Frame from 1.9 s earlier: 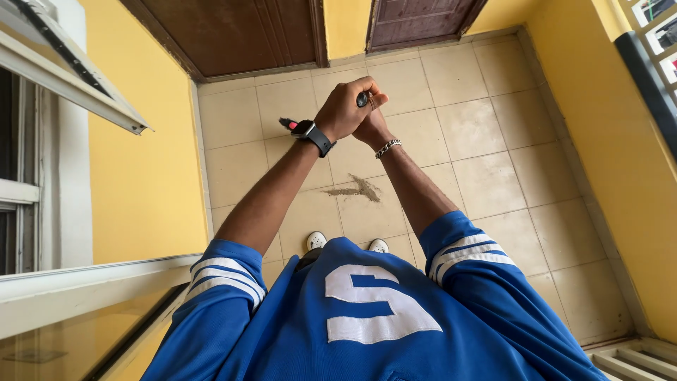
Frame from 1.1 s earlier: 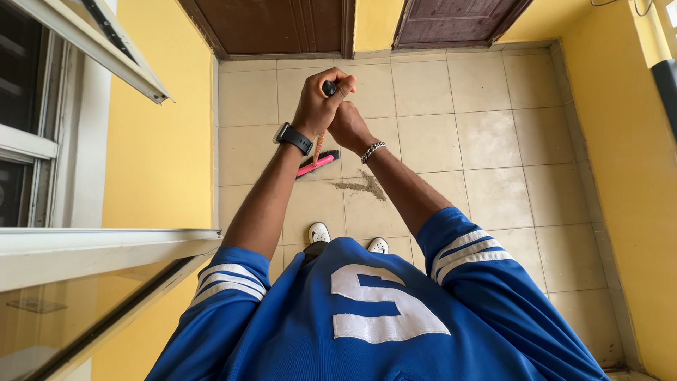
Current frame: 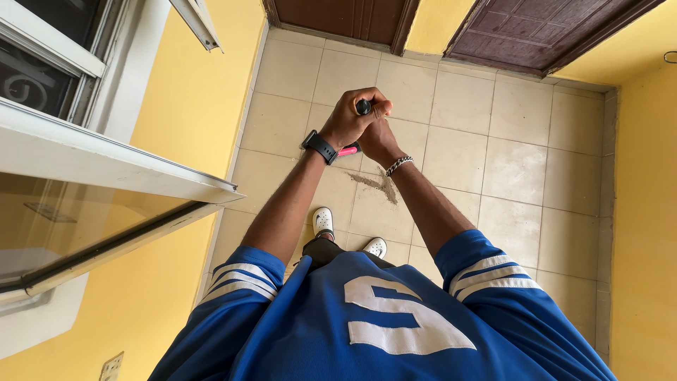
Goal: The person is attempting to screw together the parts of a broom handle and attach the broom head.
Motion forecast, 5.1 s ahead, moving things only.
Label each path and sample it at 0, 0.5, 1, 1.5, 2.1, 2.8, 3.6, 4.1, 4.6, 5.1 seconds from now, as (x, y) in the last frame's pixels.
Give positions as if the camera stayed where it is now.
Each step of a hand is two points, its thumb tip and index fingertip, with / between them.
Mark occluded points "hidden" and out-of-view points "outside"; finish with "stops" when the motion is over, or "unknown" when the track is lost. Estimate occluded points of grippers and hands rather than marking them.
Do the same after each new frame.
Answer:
broom with pink and black head: (350, 134) (352, 141) (362, 147) (358, 148) (341, 134) (363, 156) (314, 143) (361, 154) (381, 129) (381, 138)
left hand: (390, 106)/(384, 113) (395, 120)/(389, 124) (419, 135)/(410, 138) (413, 133)/(405, 136) (398, 135)/(390, 137) (423, 142)/(416, 143) (377, 137)/(372, 138) (411, 113)/(405, 120) (435, 139)/(423, 139) (436, 150)/(428, 153)
right hand: (358, 124)/(354, 115) (362, 132)/(358, 126) (372, 142)/(372, 135) (356, 144)/(364, 128) (351, 145)/(357, 138) (362, 152)/(369, 143) (332, 147)/(334, 133) (372, 129)/(370, 122) (390, 133)/(392, 131) (388, 141)/(389, 132)

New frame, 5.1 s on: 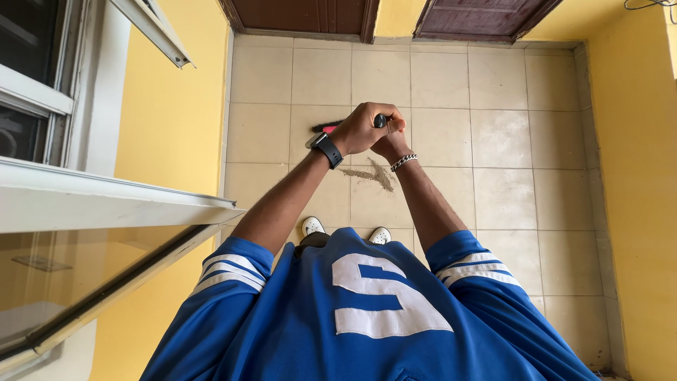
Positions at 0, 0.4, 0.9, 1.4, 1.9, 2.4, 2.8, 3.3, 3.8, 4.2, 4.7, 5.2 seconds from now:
broom with pink and black head: (352, 126) (370, 145) (369, 116) (371, 124) (383, 143) (395, 116) (396, 131) (406, 148) (426, 131) (423, 144) (423, 151) (434, 139)
left hand: (405, 127)/(398, 132) (425, 117)/(419, 124) (418, 129)/(416, 128) (412, 136)/(412, 136) (441, 115)/(439, 121) (434, 139)/(430, 139) (432, 139)/(431, 140) (473, 123)/(466, 127) (459, 153)/(456, 151) (465, 132)/(458, 135) (494, 123)/(485, 128) (465, 156)/(462, 155)
right hand: (361, 129)/(361, 119) (376, 129)/(376, 126) (378, 121)/(382, 122) (377, 125)/(381, 119) (395, 123)/(396, 122) (397, 125)/(402, 126) (397, 131)/(404, 129) (413, 118)/(420, 117) (421, 137)/(426, 130) (423, 131)/(425, 127) (431, 122)/(439, 118) (426, 136)/(432, 132)

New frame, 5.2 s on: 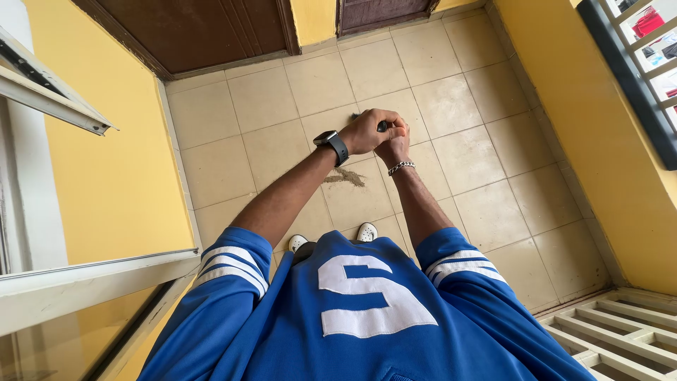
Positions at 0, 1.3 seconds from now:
left hand: (404, 132)/(403, 132) (414, 112)/(408, 115)

